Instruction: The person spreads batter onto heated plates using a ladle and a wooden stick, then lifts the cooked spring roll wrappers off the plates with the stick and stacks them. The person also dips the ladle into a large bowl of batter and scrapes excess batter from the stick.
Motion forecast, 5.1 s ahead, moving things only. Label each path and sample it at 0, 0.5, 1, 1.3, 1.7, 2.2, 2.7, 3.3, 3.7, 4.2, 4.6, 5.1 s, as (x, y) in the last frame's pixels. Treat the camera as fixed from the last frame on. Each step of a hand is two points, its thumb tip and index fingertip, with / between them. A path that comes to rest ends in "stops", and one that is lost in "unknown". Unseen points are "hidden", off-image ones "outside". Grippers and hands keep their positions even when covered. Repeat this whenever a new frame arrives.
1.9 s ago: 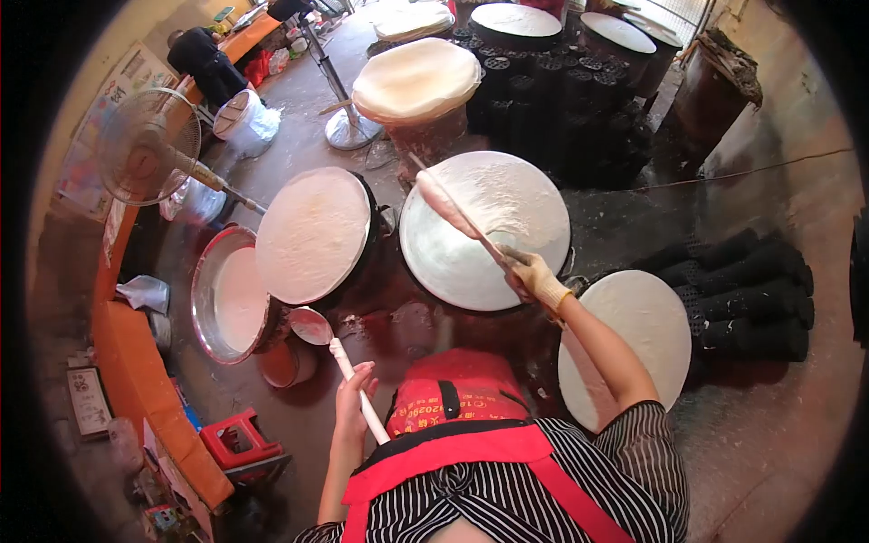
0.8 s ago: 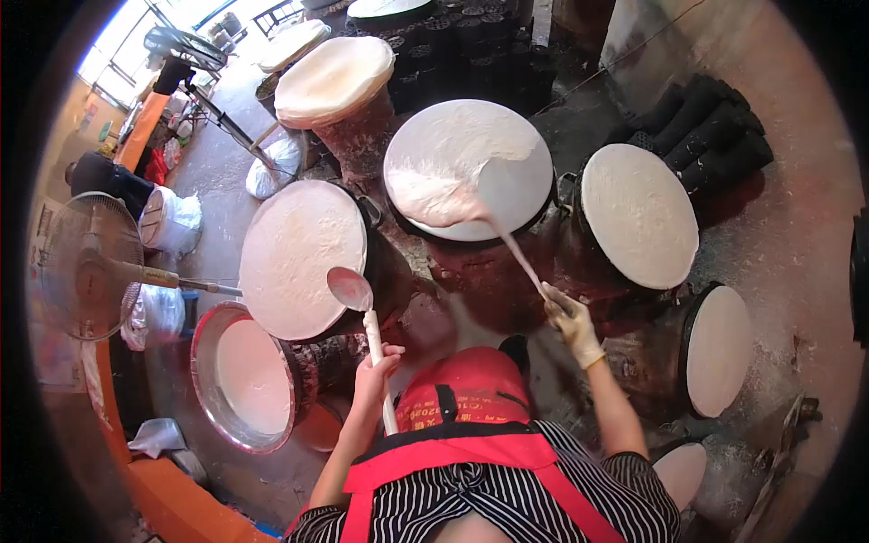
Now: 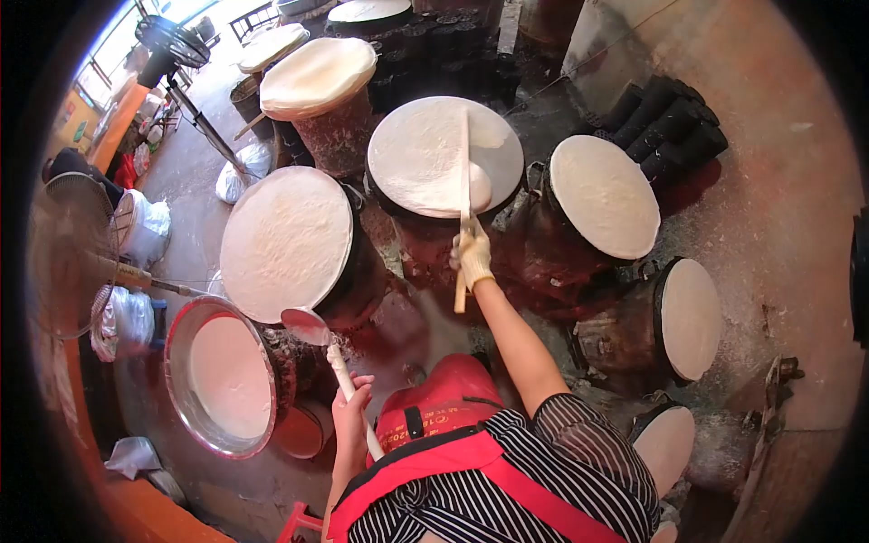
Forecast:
metal ladle with white handle: (338, 367) (396, 320) (465, 272) (472, 251) (477, 256) (472, 236) (482, 197) (424, 296) (304, 425) (216, 438) (206, 386) (186, 340)
long flat wooden stick: (464, 210) (504, 208) (534, 159) (529, 171) (542, 165) (521, 179) (514, 199) (470, 185) (284, 326) (259, 293) (238, 169) (203, 101)
round spring roll wrapper: (287, 244) (287, 244) (287, 244) (287, 244) (287, 244) (287, 244) (287, 244) (287, 244) (287, 244) (287, 244) (301, 248) (282, 223)
left hand: (365, 382)/(355, 368) (425, 331)/(410, 318) (492, 284)/(484, 279) (498, 263)/(494, 264) (488, 251)/(486, 254) (479, 237)/(479, 243) (487, 190)/(488, 190) (426, 290)/(428, 289) (305, 418)/(311, 414) (218, 438)/(222, 427) (201, 387)/(210, 371) (180, 335)/(189, 325)
right hand: (465, 215)/(459, 213) (511, 224)/(506, 213) (545, 177)/(538, 164) (528, 181)/(521, 169) (539, 190)/(535, 179) (550, 202)/(540, 195) (536, 212)/(524, 211) (491, 225)/(487, 211) (329, 297)/(317, 286) (285, 251)/(278, 248) (275, 162)/(279, 158) (231, 117)/(236, 120)

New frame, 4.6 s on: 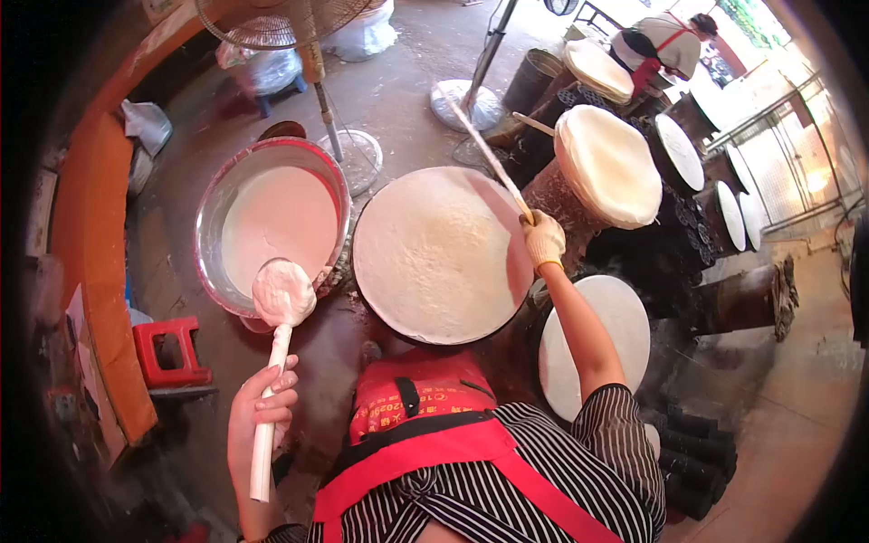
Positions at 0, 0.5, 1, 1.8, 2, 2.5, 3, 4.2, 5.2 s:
metal ladle with white handle: (276, 367) (306, 343) (409, 295) (506, 278) (490, 252) (400, 231) (330, 242) (325, 424) (322, 440)
long flat wooden stick: (497, 166) (570, 104) (616, 97) (586, 217) (547, 275) (476, 310) (449, 267) (459, 305) (460, 323)
round spring roll wrapper: (443, 254) (458, 227) (608, 163) stops
left hand: (270, 362)/(292, 356) (305, 332)/(323, 326) (400, 294)/(419, 292) (514, 293)/(513, 283) (477, 270)/(480, 257) (385, 229)/(397, 226) (314, 261)/(322, 251) (335, 407)/(337, 414) (337, 433)/(339, 430)
right hand: (526, 214)/(530, 212) (568, 163)/(563, 164) (678, 121)/(679, 121) (585, 263)/(575, 260) (528, 335)/(540, 319) (464, 333)/(478, 321) (437, 274)/(452, 263) (477, 325)/(469, 311) (512, 352)/(503, 341)

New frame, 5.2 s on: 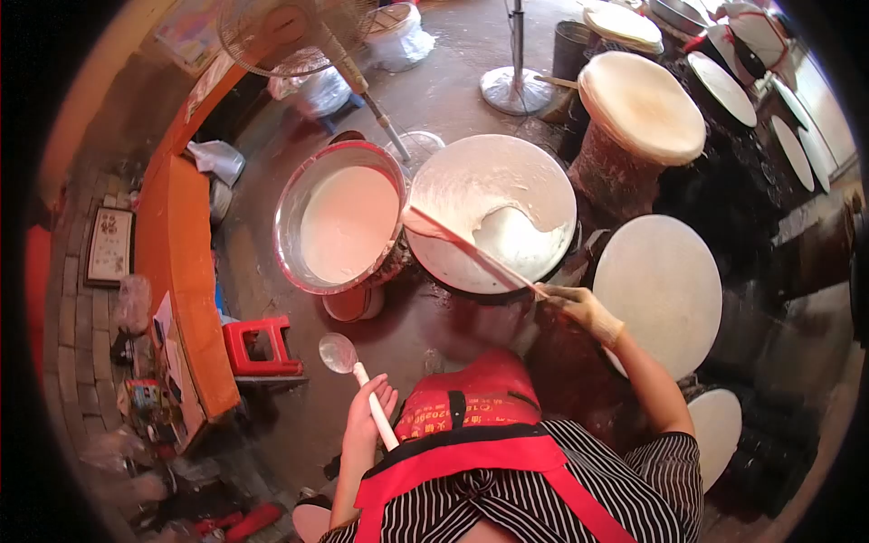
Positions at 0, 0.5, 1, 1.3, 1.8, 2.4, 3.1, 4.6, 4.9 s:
metal ladle with white handle: (364, 381) (326, 342) (276, 378) (283, 373) (308, 376) (346, 374) (371, 365) (430, 282) (366, 296)
long flat wooden stick: (492, 261) (481, 330) (399, 205) (391, 285) (383, 287) (470, 314) (539, 271) (454, 306) (488, 316)
left hand: (378, 375)/(383, 374) (337, 344)/(343, 343) (283, 381)/(289, 376) (289, 373)/(298, 369) (316, 379)/(324, 374) (358, 375)/(364, 369) (385, 371)/(392, 363) (442, 279)/(442, 276) (374, 289)/(380, 294)
right hand: (547, 288)/(539, 278) (487, 383)/(489, 366) (385, 218)/(387, 216) (378, 294)/(385, 290) (388, 301)/(394, 292) (477, 350)/(479, 336) (538, 284)/(535, 278) (460, 343)/(467, 328) (480, 343)/(487, 328)

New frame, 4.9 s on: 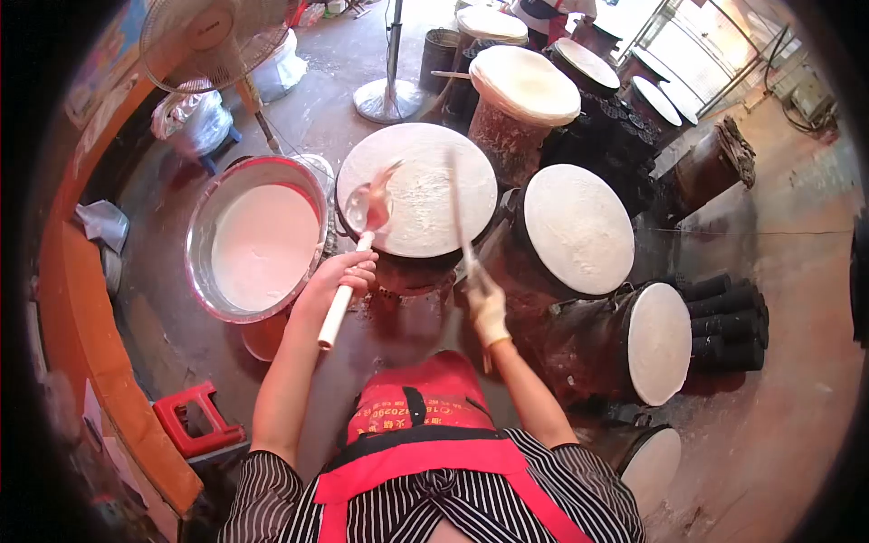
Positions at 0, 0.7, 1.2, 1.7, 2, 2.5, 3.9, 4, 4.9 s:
metal ladle with white handle: (357, 258) (329, 338) (536, 333) (627, 319) (617, 302) (453, 230) (234, 256) (230, 270) (204, 199)
long flat wooden stick: (468, 255) (464, 271) (681, 297) (710, 373) (723, 325) (725, 150) (402, 101) (353, 155) (249, 207)
round spring roll wrapper: (659, 343) (659, 343) (659, 343) (646, 344) (657, 342) (690, 234) (525, 84) stops
left hand: (365, 247)/(372, 251) (339, 332)/(342, 336) (531, 327)/(544, 333) (625, 314)/(632, 318) (615, 297)/(621, 300) (455, 224)/(463, 228) (237, 260)/(238, 254) (233, 267)/(232, 255) (196, 196)/(206, 195)
right hand: (470, 281)/(469, 268) (454, 303)/(459, 287) (677, 334)/(671, 335) (700, 381)/(695, 387) (706, 366)/(712, 370) (739, 175)/(744, 177) (440, 137)/(439, 137) (395, 187)/(394, 193) (316, 248)/(290, 211)

